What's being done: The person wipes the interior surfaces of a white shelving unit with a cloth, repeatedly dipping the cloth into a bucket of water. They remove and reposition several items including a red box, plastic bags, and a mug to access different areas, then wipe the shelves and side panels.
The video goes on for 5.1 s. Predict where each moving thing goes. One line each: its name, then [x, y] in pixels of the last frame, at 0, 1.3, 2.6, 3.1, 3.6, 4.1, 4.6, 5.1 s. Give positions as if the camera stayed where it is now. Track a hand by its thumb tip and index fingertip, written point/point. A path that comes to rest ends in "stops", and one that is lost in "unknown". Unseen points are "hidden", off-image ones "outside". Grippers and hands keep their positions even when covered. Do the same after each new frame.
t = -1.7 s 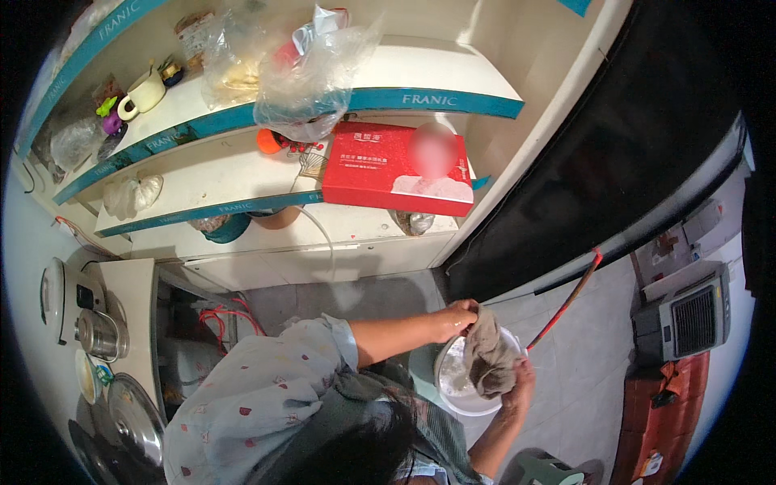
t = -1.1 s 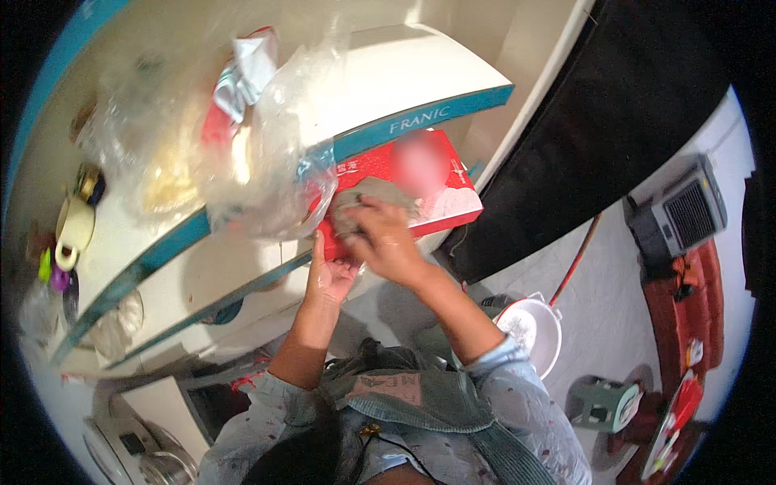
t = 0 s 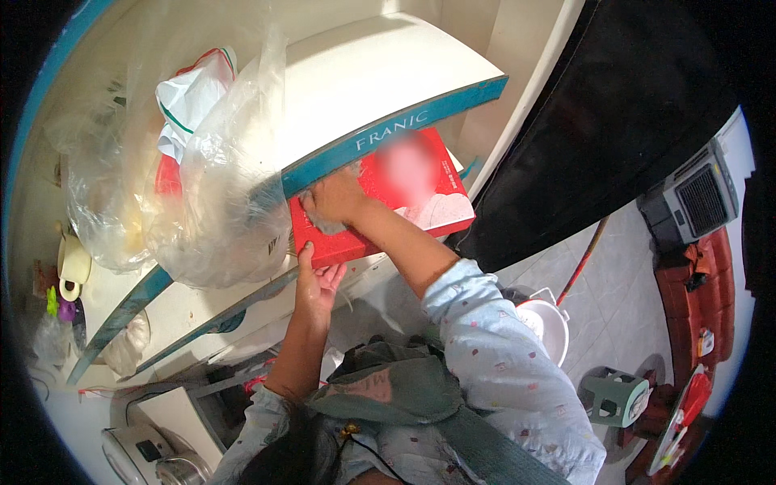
grey-brown cleaning cloth: [323, 211] [458, 200] hidden [294, 228] [312, 218] [450, 212] [421, 182] [437, 174]
red gift box: [382, 196] [371, 195] [371, 195] [372, 187] [366, 191] stops
left hand: [306, 244]/[318, 244] [301, 239]/[314, 238] [307, 242]/[325, 240] [303, 242]/[325, 238] [275, 259]/[307, 236] [313, 245]/[299, 228] [319, 214]/[291, 192] [316, 227]/[313, 234]
right hand: [307, 200]/[304, 179] [446, 220]/[446, 200] [299, 179]/[297, 163] [280, 226]/[278, 216] [316, 269]/[304, 261] [452, 197]/[453, 185] [419, 189]/[414, 174] [446, 149]/[449, 140]

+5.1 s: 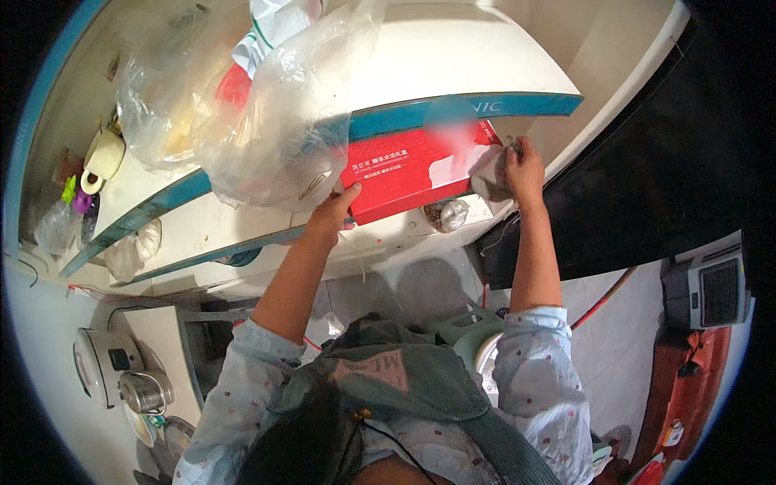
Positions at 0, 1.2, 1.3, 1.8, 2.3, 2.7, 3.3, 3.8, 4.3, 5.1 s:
grey-brown cleaning cloth: [492, 173] [372, 183] [384, 182] [444, 175] [491, 171] [488, 202] [410, 223] [347, 198] [355, 164] [474, 198]
red gift box: [418, 167] [425, 195] [423, 195] [419, 199] [416, 198] [423, 194] [425, 193] [434, 194] [427, 192] [421, 183]
left hand: [361, 186]/[355, 192] [368, 241]/[375, 229] [366, 245]/[373, 234] [370, 243]/[379, 236] [364, 236]/[375, 227] [386, 238]/[396, 229] [344, 230]/[397, 225] [333, 234]/[396, 231] [326, 234]/[392, 231] [370, 220]/[378, 211]
right hand: [507, 152]/[512, 145] [367, 198]/[369, 171] [343, 217]/[337, 192] [423, 128]/[427, 109] [496, 151]/[507, 154] [472, 201]/[488, 183] [434, 188]/[431, 172] [342, 207]/[337, 182] [361, 173]/[355, 160] [493, 217]/[496, 204]

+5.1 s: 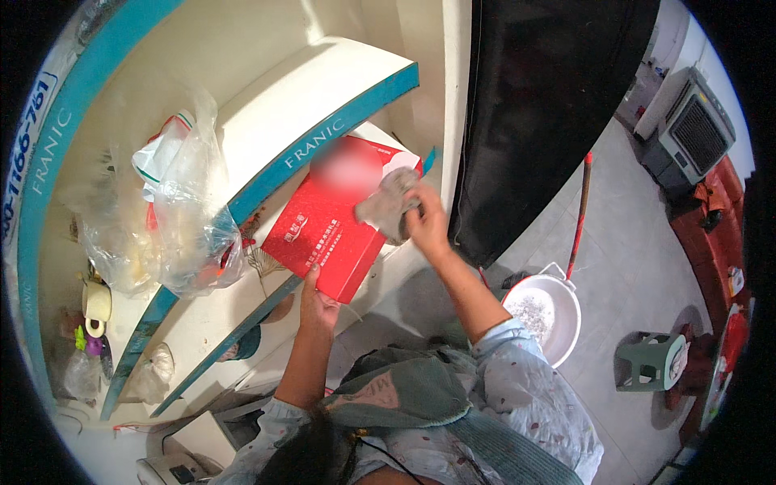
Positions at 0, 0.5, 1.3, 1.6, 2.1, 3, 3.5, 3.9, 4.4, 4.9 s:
grey-brown cleaning cloth: [389, 204] [448, 216] hidden hidden [461, 207] [452, 86] [444, 39] [436, 36] [461, 89] [324, 167]
red gift box: [342, 216] [355, 255] [440, 246] [445, 189] [380, 133] [304, 98] [335, 81] [336, 77] [333, 87] [293, 76]
left hand: [314, 268]/[322, 257] [305, 322]/[313, 302] [345, 330]/[359, 308] [321, 298]/[346, 264] [274, 249]/[297, 202] [329, 104]/[342, 110] [360, 173]/[338, 172] [293, 158]/[247, 147] [277, 153]/[248, 139] [236, 141]/[234, 137]
right hand: [416, 209]/[410, 197] [446, 217]/[433, 211] [456, 244]/[435, 235] [463, 230]/[433, 223] [448, 139]/[406, 136] [398, 64]/[391, 54] [435, 19]/[430, 18] [390, 25]/[404, 24] [399, 74]/[415, 73] [328, 139]/[322, 108]

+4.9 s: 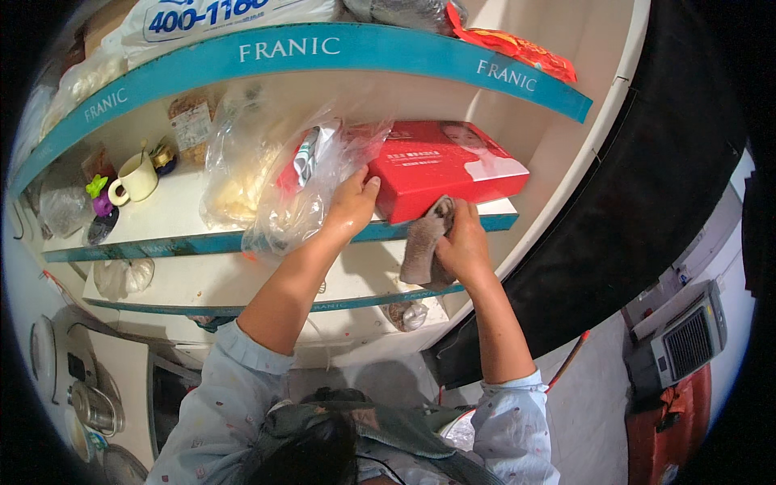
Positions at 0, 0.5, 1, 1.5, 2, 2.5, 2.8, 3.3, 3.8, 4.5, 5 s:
grey-brown cleaning cloth: [427, 245] [426, 223] [453, 289] [405, 262] [379, 267] [392, 283] [399, 284] [340, 274] [349, 271] [410, 260] [447, 253]
red gift box: [443, 166] [441, 155] [476, 191] stops
orange vase with red berry sprigs: [255, 254] [255, 254] [255, 254] [255, 254] [257, 252] hidden hidden hidden [218, 258] stops
gold wire fan-shaped ornament: [308, 276] [308, 276] [308, 276] [308, 276] [308, 276] [308, 276] [308, 276] [308, 276] [293, 279] [221, 278] [241, 274]
left hand: [374, 177]/[366, 169] [379, 190]/[367, 161] [352, 350]/[363, 348] [290, 301]/[287, 287] [254, 257]/[249, 249] [252, 243]/[245, 239] [218, 247]/[213, 244] [184, 248]/[186, 243] [265, 286]/[260, 284] [201, 289]/[197, 290] [295, 310]/[301, 302]
right hand: [442, 229]/[453, 206] [438, 193]/[447, 184] [458, 269]/[454, 263] [386, 267]/[393, 251] [361, 282]/[362, 264] [372, 281]/[370, 264] [371, 276]/[369, 264] [324, 284]/[319, 270] [338, 281]/[332, 270] [291, 234]/[291, 221] [419, 249]/[421, 240]

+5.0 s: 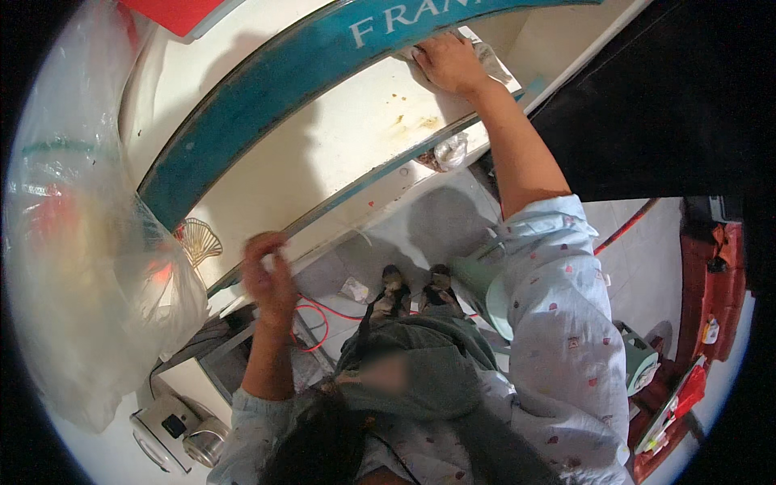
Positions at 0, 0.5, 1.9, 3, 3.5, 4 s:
grey-brown cleaning cloth: [467, 51] [429, 75] [372, 126] [551, 289] stops
left hand: [278, 252]/[277, 239] [454, 176]/[457, 147] [308, 210]/[298, 204] [444, 271]/[464, 263] [556, 286]/[549, 298] [545, 289]/[548, 296]
right hand: [419, 56]/[416, 42] [413, 93]/[405, 73] [355, 169]/[335, 158] [539, 293]/[556, 284] [557, 304]/[560, 297] [568, 286]/[564, 287]

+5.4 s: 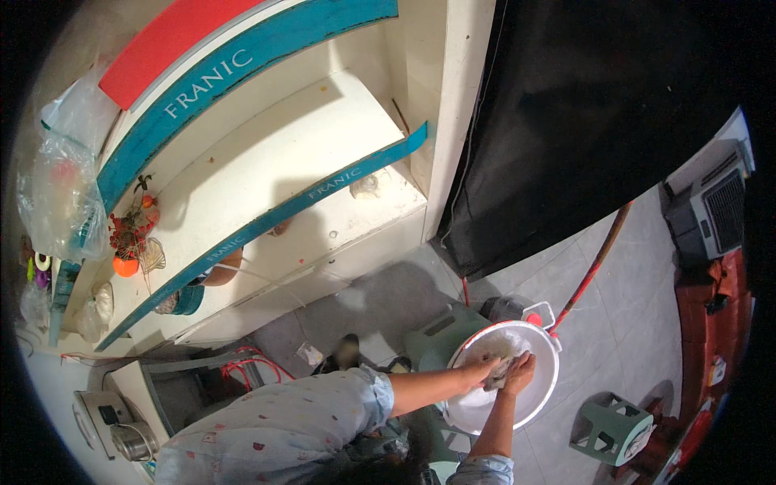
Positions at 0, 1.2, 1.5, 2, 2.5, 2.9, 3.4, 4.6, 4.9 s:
grey-brown cleaning cloth: [501, 367] [513, 378] [517, 386] [515, 381] [497, 370] [485, 297] outside [473, 33] [454, 133]
left hand: [497, 358]/[496, 359] [523, 381]/[522, 382] [527, 392]/[522, 401] [515, 400]/[511, 389] [493, 373]/[499, 362] [487, 263]/[482, 257] [479, 27]/outside [443, 117]/[447, 51] [428, 191]/[434, 146]
right hand: [525, 354]/[521, 359] [538, 384]/[547, 365] [535, 376]/[530, 371] [530, 364]/[524, 367] [504, 357]/[497, 351] [502, 291]/[512, 281] outside [467, 61]/[468, 31] [447, 151]/[453, 132]

